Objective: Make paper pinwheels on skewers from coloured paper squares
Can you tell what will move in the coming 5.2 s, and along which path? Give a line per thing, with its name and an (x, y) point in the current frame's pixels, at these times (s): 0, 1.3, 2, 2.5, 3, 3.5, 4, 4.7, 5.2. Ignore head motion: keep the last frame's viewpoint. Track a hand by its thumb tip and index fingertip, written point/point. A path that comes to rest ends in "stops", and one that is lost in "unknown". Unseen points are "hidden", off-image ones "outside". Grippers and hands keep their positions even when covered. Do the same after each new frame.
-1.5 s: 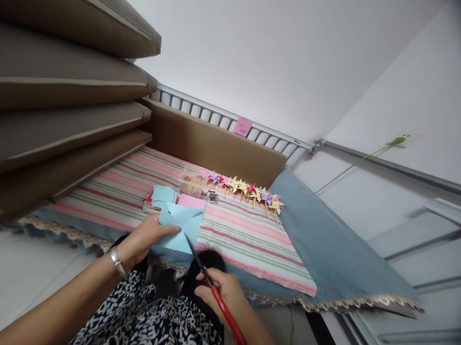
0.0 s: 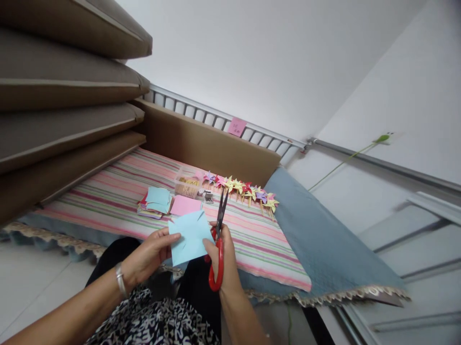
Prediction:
red-handled scissors: hidden (205, 295) (204, 291) (204, 291) (204, 292) (225, 266) (212, 238) (205, 274) (206, 288)
light blue paper square with diagonal cuts: (190, 237) (173, 231) (174, 232) (175, 232) (169, 228) (174, 248) (183, 240) (167, 225) (167, 231)
left hand: (184, 235)/(190, 231) (176, 231)/(177, 230) (177, 232)/(178, 230) (177, 232)/(178, 229) (173, 227)/(173, 225) (175, 247)/(179, 243) (176, 231)/(182, 230) (171, 225)/(173, 219) (172, 231)/(175, 224)

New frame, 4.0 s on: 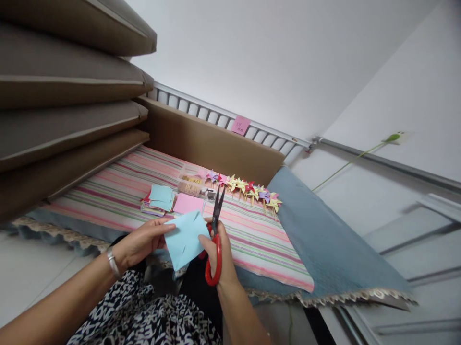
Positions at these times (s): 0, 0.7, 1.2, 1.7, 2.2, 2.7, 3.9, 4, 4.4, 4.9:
red-handled scissors: (215, 237) (208, 273) (209, 286) (208, 285) (208, 285) (208, 285) (234, 232) stops
light blue paper square with diagonal cuts: (186, 238) (171, 223) (171, 229) (173, 231) (173, 230) (174, 230) (166, 222) (166, 221) (178, 215) (183, 218)
left hand: (179, 229)/(185, 228) (174, 223)/(176, 217) (176, 229)/(178, 222) (177, 230)/(180, 224) (177, 231)/(181, 224) (177, 231)/(181, 225) (169, 220)/(172, 216) (169, 219)/(172, 216) (180, 214)/(182, 210) (182, 215)/(187, 212)
right hand: (200, 237)/(204, 222) (194, 272)/(192, 260) (194, 292)/(193, 286) (193, 291)/(193, 286) (193, 291)/(193, 287) (193, 291)/(194, 287) (234, 235)/(237, 229) unknown

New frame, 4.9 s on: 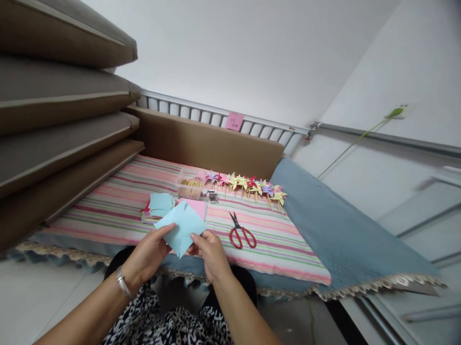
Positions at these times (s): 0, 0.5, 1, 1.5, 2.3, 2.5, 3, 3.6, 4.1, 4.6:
light blue paper square with diagonal cuts: (181, 227) (179, 230) (182, 233) (186, 235) (186, 236) (184, 238) (189, 250) (187, 244) stops
left hand: (179, 224)/(184, 220) (182, 229)/(181, 220) (186, 232)/(185, 226) (188, 237)/(192, 228) (188, 238)/(189, 235) (185, 239)/(186, 233) (189, 249)/(191, 241) (188, 244)/(191, 241) (185, 241)/(187, 236) (188, 244)/(189, 241)
right hand: (191, 233)/(192, 237) (201, 243)/(204, 227) (192, 262)/(181, 259) (192, 245)/(190, 247) (193, 240)/(192, 242) (194, 240)/(196, 231) (192, 249)/(195, 223) (194, 244)/(201, 222) (204, 264)/(194, 252) (199, 263)/(193, 262)

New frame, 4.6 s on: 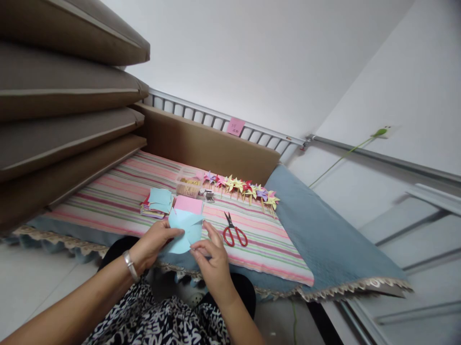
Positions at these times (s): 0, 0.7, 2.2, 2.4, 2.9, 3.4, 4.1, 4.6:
light blue paper square with diagonal cuts: (185, 231) (187, 236) (195, 240) (193, 233) (187, 230) (177, 224) (184, 229) (187, 233)
left hand: (188, 231)/(188, 230) (189, 239)/(185, 242) (189, 227)/(190, 222) (190, 229)/(191, 229) (190, 229)/(190, 230) (179, 221)/(176, 224) (185, 230)/(185, 227) (189, 234)/(190, 232)
right hand: (196, 249)/(191, 248) (194, 241)/(191, 242) (197, 239)/(200, 216) (196, 232)/(203, 213) (191, 229)/(200, 211) (194, 244)/(187, 227) (191, 240)/(188, 240) (193, 238)/(190, 240)

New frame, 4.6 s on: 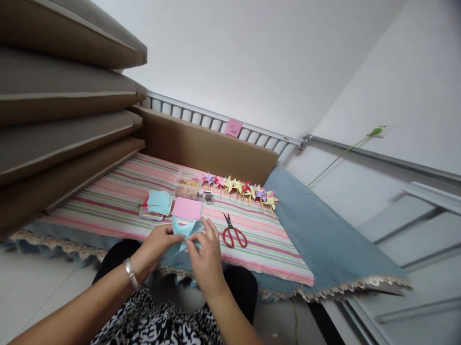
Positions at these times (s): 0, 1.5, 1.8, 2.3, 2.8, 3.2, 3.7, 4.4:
light blue paper square with diagonal cuts: (185, 236) (187, 250) (185, 241) (182, 237) (178, 234) (174, 231) (175, 233) (181, 241)
left hand: (188, 236)/(189, 234) (184, 249)/(189, 237) (186, 236)/(186, 227) (184, 234)/(184, 233) unknown
right hand: (191, 241)/(188, 243) (191, 250)/(184, 227) (189, 238)/(192, 219) (185, 235)/(189, 218) (192, 254)/(184, 237) (193, 250)/(183, 240) (190, 249)/(182, 244) (189, 243)/(185, 244)

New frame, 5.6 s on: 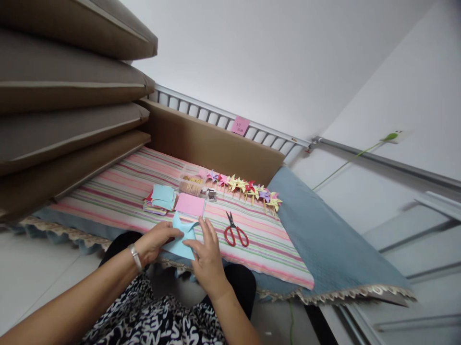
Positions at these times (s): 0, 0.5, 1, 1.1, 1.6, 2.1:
right hand: (197, 249)/(183, 243) (191, 246)/(185, 245) (192, 241)/(189, 244) stops

